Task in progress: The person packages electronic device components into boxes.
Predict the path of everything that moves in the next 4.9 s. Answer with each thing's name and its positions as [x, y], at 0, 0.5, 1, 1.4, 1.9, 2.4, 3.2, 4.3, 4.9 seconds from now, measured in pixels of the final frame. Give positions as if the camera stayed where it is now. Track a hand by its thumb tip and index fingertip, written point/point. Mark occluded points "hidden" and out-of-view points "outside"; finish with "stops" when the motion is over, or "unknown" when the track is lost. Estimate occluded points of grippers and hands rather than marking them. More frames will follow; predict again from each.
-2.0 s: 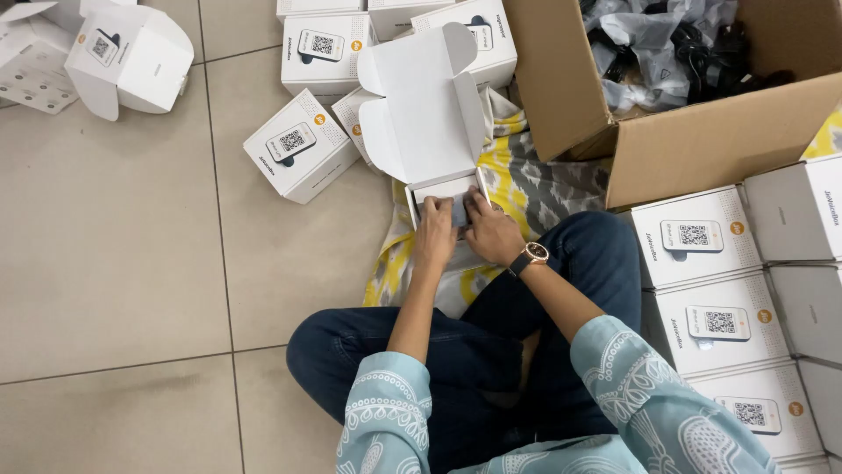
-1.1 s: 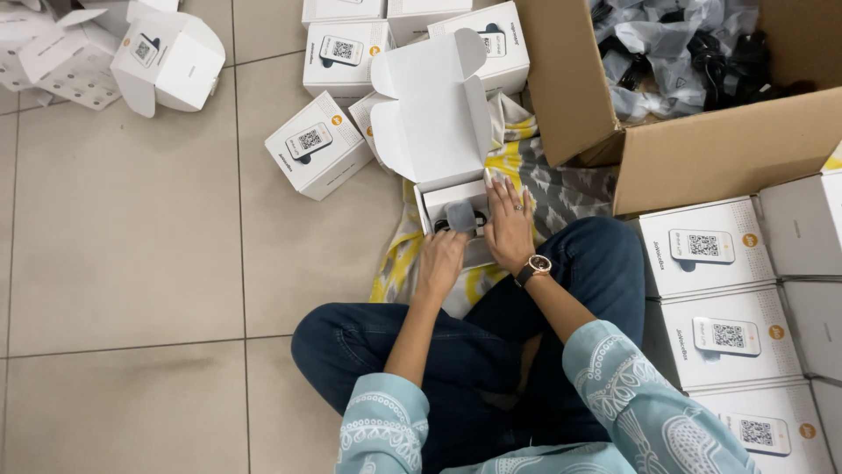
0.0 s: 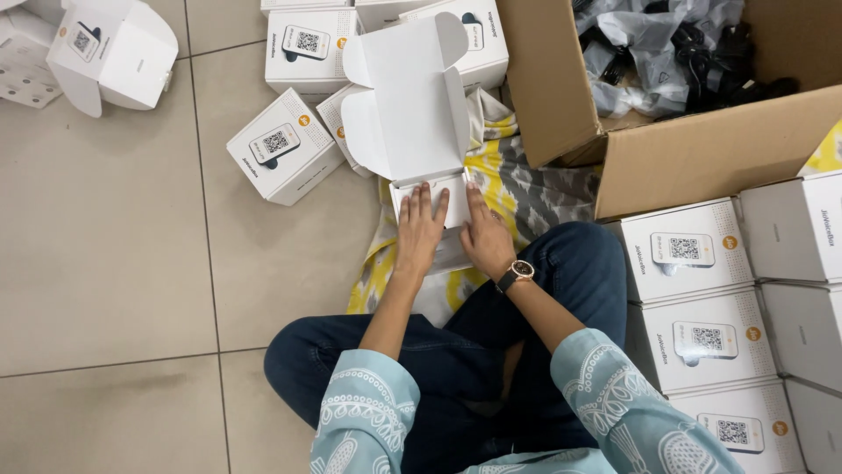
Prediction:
white JioVoiceBox box: [430, 204] [429, 201] [451, 220] [459, 222] [456, 221] [451, 217] [437, 221] stops
left hand: [433, 222]/[443, 187] [398, 149]/[356, 132] [435, 250]/[424, 238] [451, 258]/[421, 239] [429, 252]/[421, 241] [434, 243]/[397, 213] [448, 254]/[403, 223] [461, 269]/[446, 255] [466, 280]/[419, 241]
right hand: [465, 226]/[473, 183] [461, 224]/[475, 177] [481, 217]/[478, 212] [492, 223]/[486, 210] [494, 234]/[490, 226] [496, 227]/[488, 213] [467, 225]/[481, 196] [469, 237]/[494, 226] [470, 233]/[486, 230]

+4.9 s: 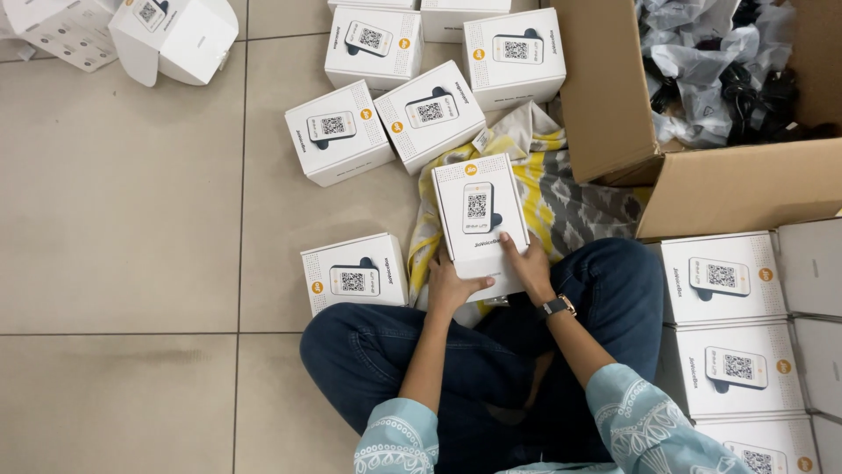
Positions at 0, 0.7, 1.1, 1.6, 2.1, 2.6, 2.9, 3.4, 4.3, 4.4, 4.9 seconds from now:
white JioVoiceBox box: [480, 219] [474, 205] [480, 209] [821, 330] outside outside outside outside hidden hidden hidden
white JioVoiceBox box: [354, 276] [354, 276] [354, 276] [354, 276] [354, 276] [354, 276] [354, 276] [354, 276] [370, 237] [421, 209] [486, 204]
left hand: [492, 282]/[451, 237] [481, 255]/[441, 236] [454, 235]/[446, 234] [691, 347]/[659, 276] outside outside outside [689, 318]/[688, 303] [350, 229]/[318, 230] [383, 214]/[355, 201] [472, 237]/[455, 226]
right hand: [502, 235]/[514, 236] [490, 254]/[519, 238] [482, 260]/[514, 220] [754, 371]/[798, 342] outside outside outside [687, 356]/[709, 337] [404, 254]/[415, 226] [466, 223]/[467, 207] [539, 213]/[525, 203]

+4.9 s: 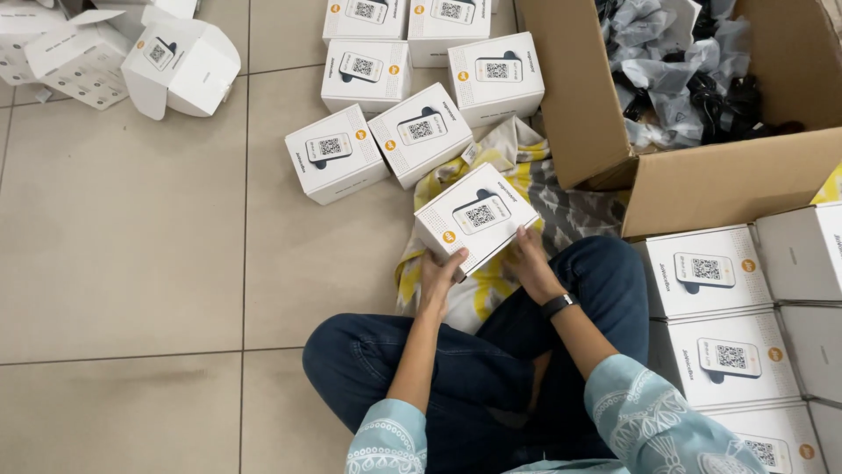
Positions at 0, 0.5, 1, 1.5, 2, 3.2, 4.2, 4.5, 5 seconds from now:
left hand: [463, 251]/[447, 241] [431, 234]/[416, 217] [464, 244]/[433, 221] [461, 243]/[442, 218] [481, 288]/[476, 255] [495, 224]/[490, 210] [468, 246]/[481, 203] [468, 245]/[480, 201] [470, 246]/[478, 210]
right hand: [527, 225]/[514, 216] [523, 227]/[504, 227] [497, 255]/[490, 261] [496, 296]/[488, 299] [511, 288]/[496, 274] [476, 291]/[486, 277] [476, 294]/[486, 264] [476, 295]/[485, 268] [473, 294]/[484, 274]

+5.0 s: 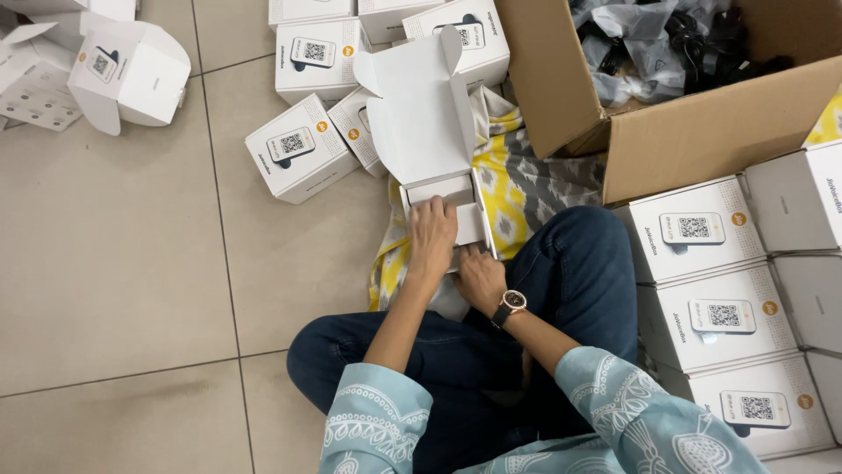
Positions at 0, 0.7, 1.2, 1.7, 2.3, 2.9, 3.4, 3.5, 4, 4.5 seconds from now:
white JioVoiceBox box: [443, 204] [439, 205] [442, 203] [445, 197] [424, 221] stops
left hand: [443, 230]/[446, 193] [454, 236]/[455, 238] [452, 241]/[454, 240] [452, 239]/[451, 234] [602, 137]/[604, 82] [635, 117]/[602, 102] [646, 100]/[606, 100] [645, 101]/[605, 100] [639, 115]/[609, 103] [600, 153]/[577, 133]
right hand: [455, 278]/[464, 256] [453, 275]/[458, 265] [454, 274]/[455, 266] [453, 280]/[458, 261] [544, 248]/[525, 241] [648, 7]/outside [617, 40]/[619, 23] [608, 40]/[607, 32] [563, 41]/[556, 36] [579, 44]/[597, 11]

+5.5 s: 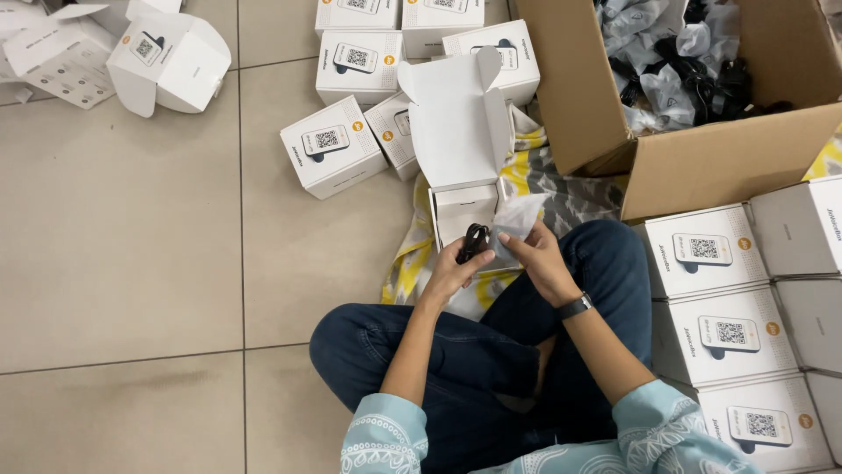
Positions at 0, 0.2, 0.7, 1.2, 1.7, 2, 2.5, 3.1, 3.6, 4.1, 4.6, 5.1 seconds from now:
coiled black cable: [474, 242] [466, 238] [474, 225] [473, 216] [473, 216] [473, 216] [473, 216] [473, 216] [473, 216] [473, 216] hidden hidden
power adapter in translucent bag: [517, 221] [512, 226] [522, 231] [509, 227] [496, 240] [489, 244] [456, 223] [473, 219] [474, 215] [470, 210] [470, 210] hidden
left hand: [489, 252]/[484, 254] [487, 251]/[481, 245] [479, 233]/[463, 207] [489, 259]/[488, 223] [498, 271]/[479, 209] [489, 270]/[483, 230] [454, 236]/[429, 204] [470, 239]/[464, 205] [470, 231]/[459, 212] [462, 245]/[459, 244] [460, 212]/[452, 216] [472, 262]/[473, 216]
right hand: [505, 238]/[504, 223] [494, 247]/[493, 235] [504, 246]/[507, 230] [492, 251]/[492, 239] [492, 264]/[499, 249] [491, 264]/[498, 239] [482, 246]/[492, 209] [480, 244]/[497, 203] [478, 243]/[496, 200] [483, 231]/[511, 196] [482, 233]/[511, 196] [490, 229]/[501, 199]

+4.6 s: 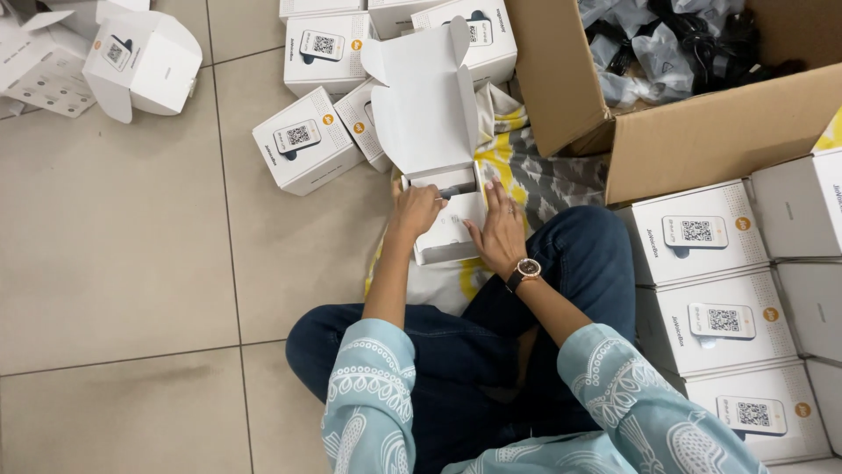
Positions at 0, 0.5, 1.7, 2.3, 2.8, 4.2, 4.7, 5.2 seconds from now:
white JioVoiceBox box: [442, 200] [444, 201] [445, 196] [451, 212] [452, 215] [448, 216] [450, 207] [448, 199]
left hand: [445, 201]/[438, 204] [459, 252]/[457, 204] [428, 163]/[391, 139] [427, 235]/[424, 226] [441, 235]/[425, 210] [457, 269]/[448, 241] [456, 262]/[411, 236] [453, 252]/[417, 239]
right hand: [467, 222]/[494, 182] [475, 217]/[484, 186] [474, 228]/[483, 182] [480, 230]/[482, 221] [484, 238]/[485, 227] [467, 239]/[490, 239] [468, 242]/[482, 229] [470, 246]/[489, 232]

